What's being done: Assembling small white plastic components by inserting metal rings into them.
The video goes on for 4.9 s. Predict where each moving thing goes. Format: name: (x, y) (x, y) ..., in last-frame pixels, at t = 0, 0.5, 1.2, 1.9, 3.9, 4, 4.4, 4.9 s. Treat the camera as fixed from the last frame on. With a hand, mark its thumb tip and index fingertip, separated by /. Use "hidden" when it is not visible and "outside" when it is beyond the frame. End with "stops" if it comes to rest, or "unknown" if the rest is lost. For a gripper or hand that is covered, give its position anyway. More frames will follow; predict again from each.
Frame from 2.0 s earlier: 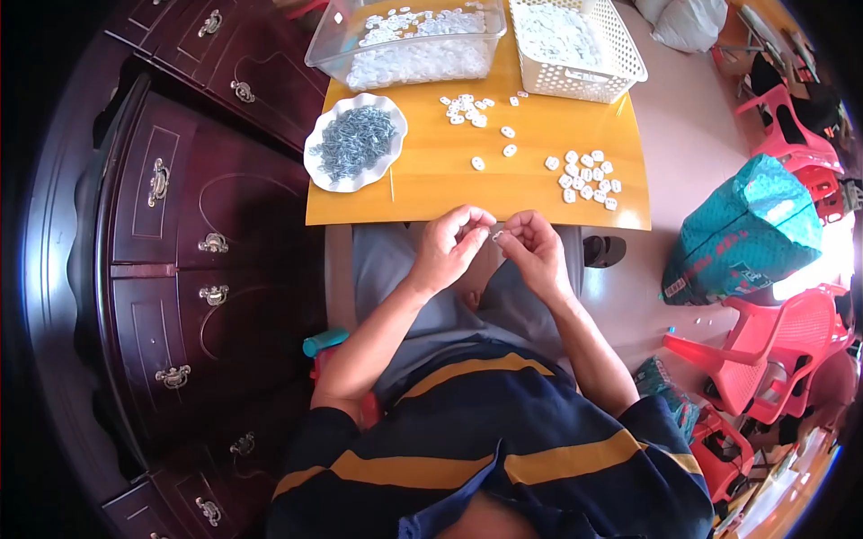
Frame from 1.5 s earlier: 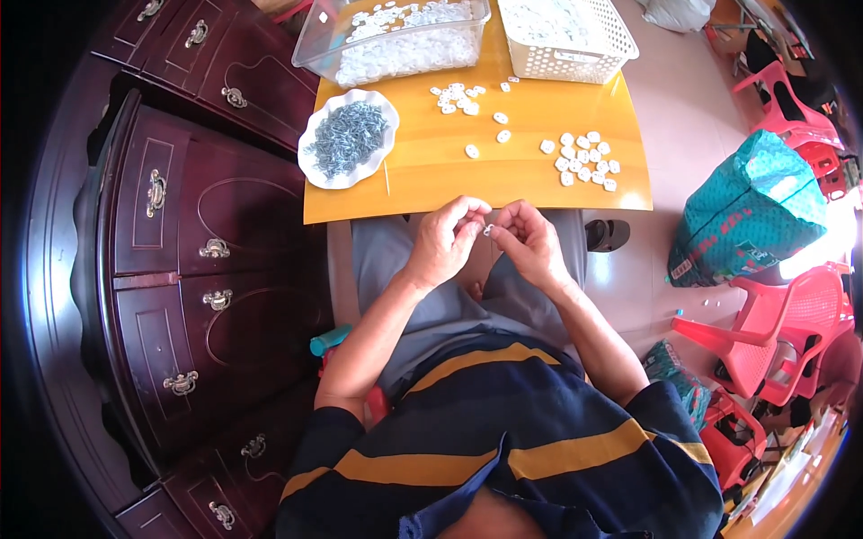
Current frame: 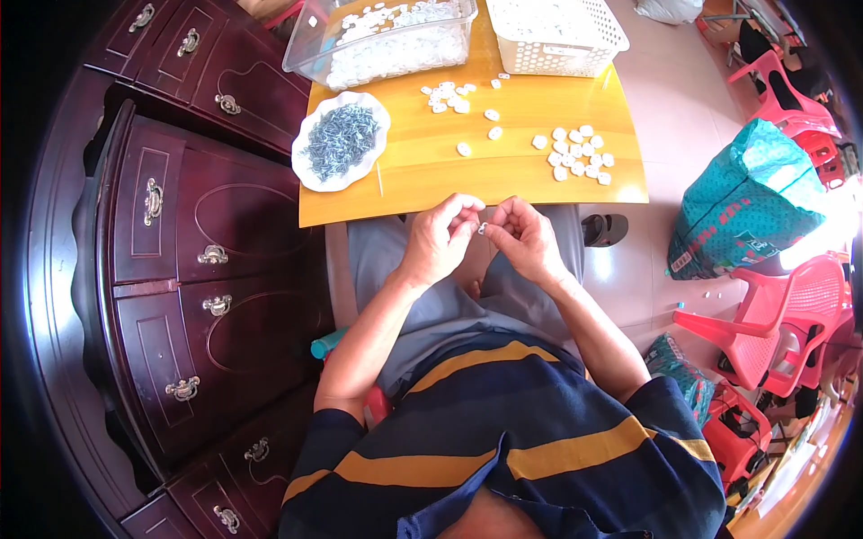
small white plastic insert with metal ring: (483, 229) (484, 230) (491, 213) (492, 214) hidden hidden (484, 229) (484, 230)
white oval plastic shell: (464, 150) (464, 150) (463, 150) (457, 190) (474, 219) stops
left hand: (473, 222)/(477, 208) (477, 222)/(482, 209) (456, 160)/(462, 138) (450, 184)/(452, 179) (473, 224)/(478, 212) stops
right hand: (489, 229)/(497, 226) (489, 230)/(500, 227) (496, 215)/(510, 212) (497, 213)/(507, 211) unknown

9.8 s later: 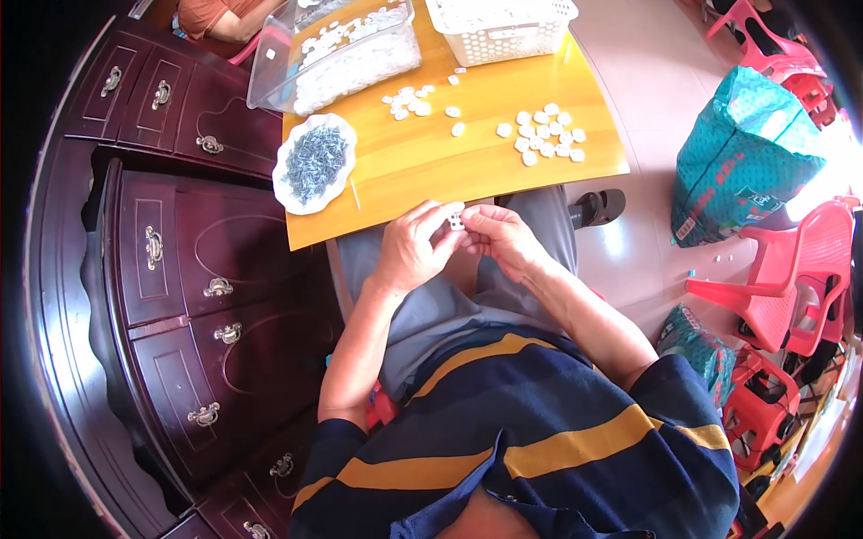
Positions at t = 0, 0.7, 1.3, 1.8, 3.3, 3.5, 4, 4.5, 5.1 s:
white oval plastic shell: (456, 221) (454, 220) (456, 219) (462, 204) (476, 165) (487, 158) (509, 143) stops
left hand: (461, 231)/(458, 209) (461, 233)/(459, 211) (460, 225)/(459, 211) (465, 215)/(461, 200) (478, 170)/(474, 166) (494, 163)/(494, 147) (362, 159)/(360, 151) (338, 164)/(335, 157) (332, 163)/(330, 161)
right hand: (467, 213)/(460, 220) (465, 216)/(459, 225) (466, 217)/(459, 224) (474, 207)/(466, 214) (465, 229)/(461, 246) (455, 246)/(456, 260) stops

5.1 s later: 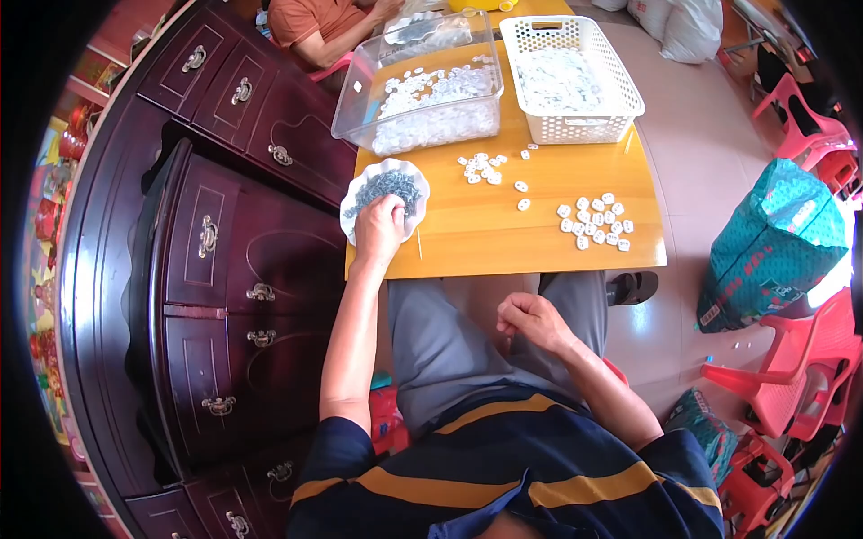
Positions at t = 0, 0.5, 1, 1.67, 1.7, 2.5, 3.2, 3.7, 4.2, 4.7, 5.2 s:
white scalloped plate of metal rings: (386, 201) (386, 201) (386, 201) (386, 201) (386, 201) (386, 201) (394, 201) (399, 204) (395, 200) (413, 200) (401, 202)
pinch of metal rings: hidden (455, 201) (500, 203) stops
left hand: (400, 207)/(399, 206) (457, 202)/(456, 200) (490, 202)/(491, 197) (482, 208)/(484, 204) (482, 208)/(484, 204) (465, 212)/(463, 212) (349, 224)/(351, 234) (364, 230)/(368, 233) (363, 229)/(366, 232) (371, 231)/(375, 231) (364, 233)/(368, 235)

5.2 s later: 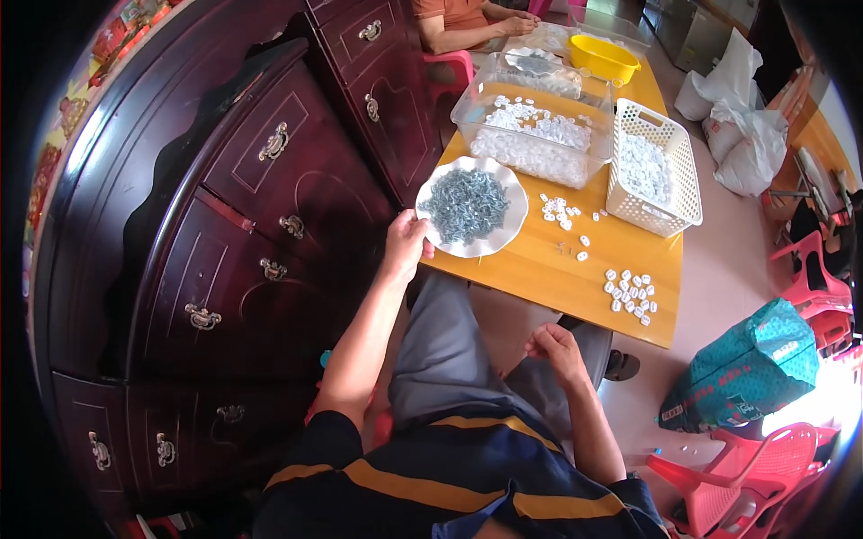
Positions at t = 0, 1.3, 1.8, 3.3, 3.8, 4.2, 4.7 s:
left hand: (427, 218)/(429, 221) (422, 203)/(420, 210) (422, 198)/(410, 199) (553, 248)/(553, 243) (555, 255)/(553, 251) (533, 266)/(531, 263) (527, 266)/(524, 266)
right hand: (537, 328)/(530, 340) (536, 329)/(529, 343) (533, 331)/(525, 345) (573, 297)/(564, 311) (568, 213)/(571, 214) (539, 229)/(540, 228) (578, 209)/(576, 204)

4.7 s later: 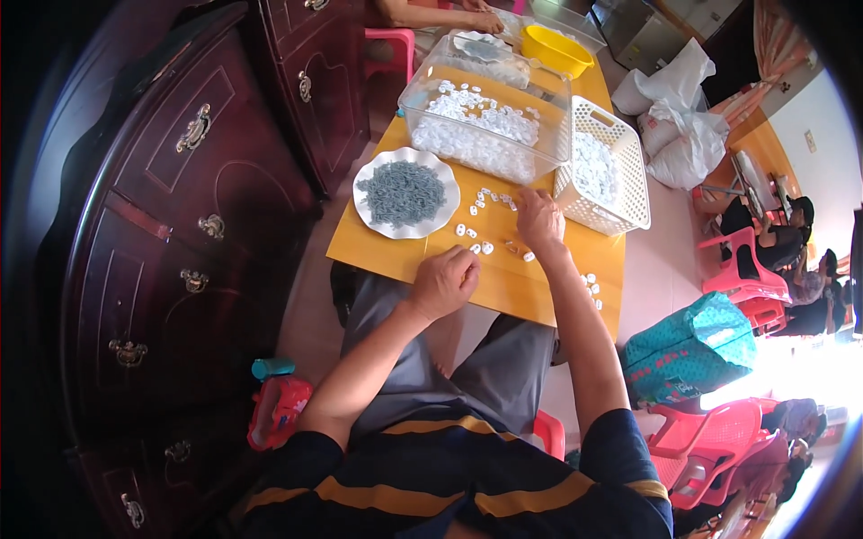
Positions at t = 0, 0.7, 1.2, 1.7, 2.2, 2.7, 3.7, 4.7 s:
small white plastic insert: hidden hidden hidden (488, 241) (482, 315) (488, 327) (484, 320) (479, 326)
left hand: (472, 267)/(470, 266) (464, 262)/(461, 260) (460, 262)/(459, 260) (463, 267)/(461, 264) (480, 319)/(478, 315) (484, 331)/(486, 328) (483, 315)/(480, 316) (476, 318)/(475, 319)
right hand: (522, 205)/(520, 200) (486, 220)/(483, 219) (484, 227)/(490, 223) (490, 242)/(495, 239) (485, 321)/(479, 325) (488, 327)/(486, 333) (490, 321)/(482, 319) (484, 327)/(485, 320)

